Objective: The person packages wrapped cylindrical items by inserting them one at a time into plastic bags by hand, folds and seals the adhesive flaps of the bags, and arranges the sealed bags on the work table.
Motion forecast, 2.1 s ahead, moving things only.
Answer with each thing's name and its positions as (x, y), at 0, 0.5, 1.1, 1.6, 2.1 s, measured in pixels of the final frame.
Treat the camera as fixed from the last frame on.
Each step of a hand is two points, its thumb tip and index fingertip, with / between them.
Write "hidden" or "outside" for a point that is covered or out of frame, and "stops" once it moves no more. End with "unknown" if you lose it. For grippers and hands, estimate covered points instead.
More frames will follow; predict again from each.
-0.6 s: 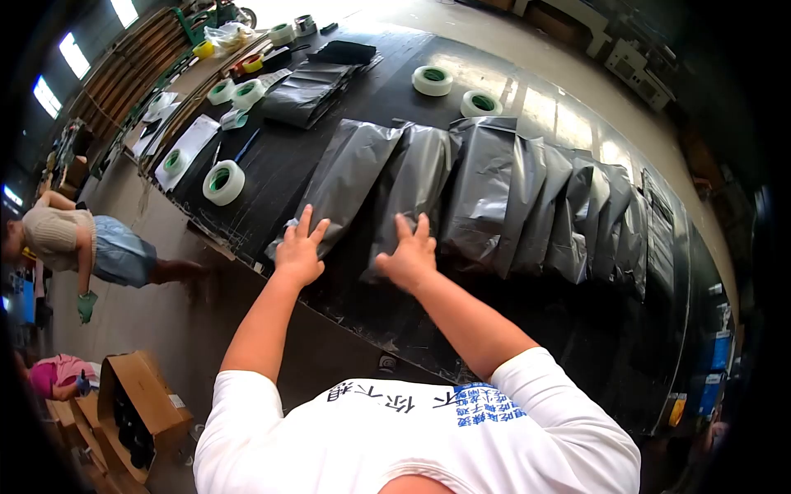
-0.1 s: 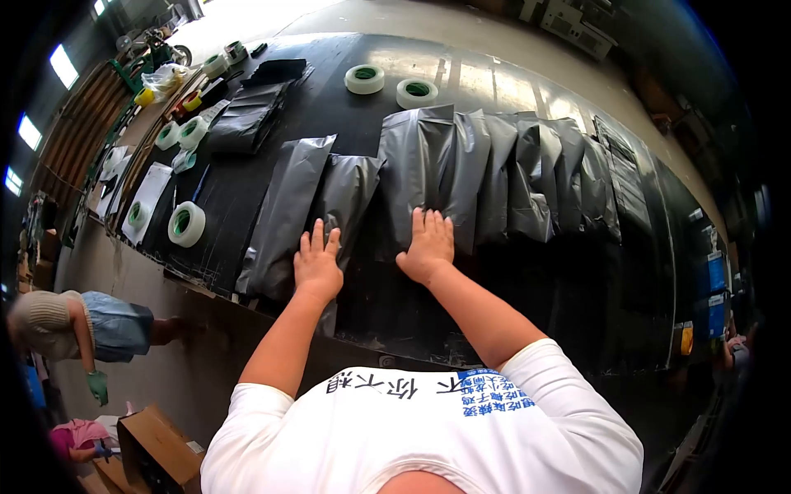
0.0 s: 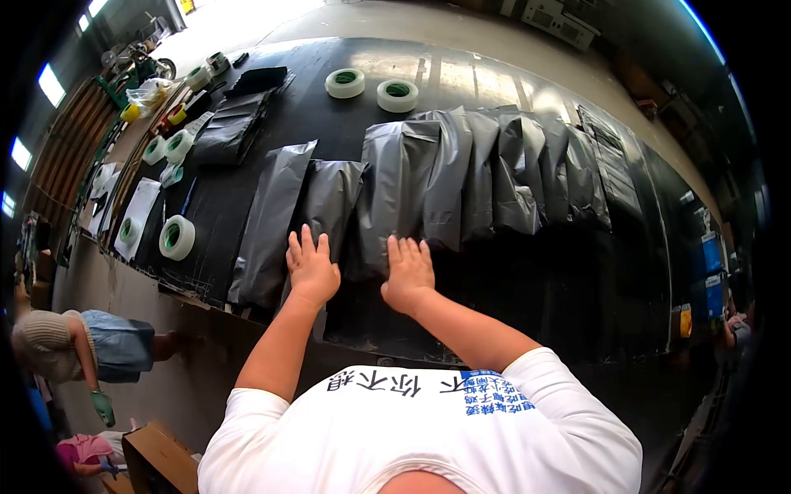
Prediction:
gray plastic-bagged package: (393, 198) (380, 228) (374, 237) stops
gray plastic-bagged package: (447, 179) (447, 181) (433, 247) stops
gray plastic-bagged package: (480, 175) (480, 175) (478, 178) (480, 256) (467, 259)
gray plastic-bagged package: (517, 177) (517, 177) (517, 177) (517, 169) (515, 213)
left hand: (331, 268)/(321, 234) (371, 270)/(364, 235) (417, 277)/(418, 241) (477, 279)/(478, 246) (461, 276)/(460, 242)
right hand: (386, 281)/(395, 237) (419, 250)/(430, 213) (461, 239)/(469, 206) (505, 228)/(510, 202) (522, 275)/(517, 261)

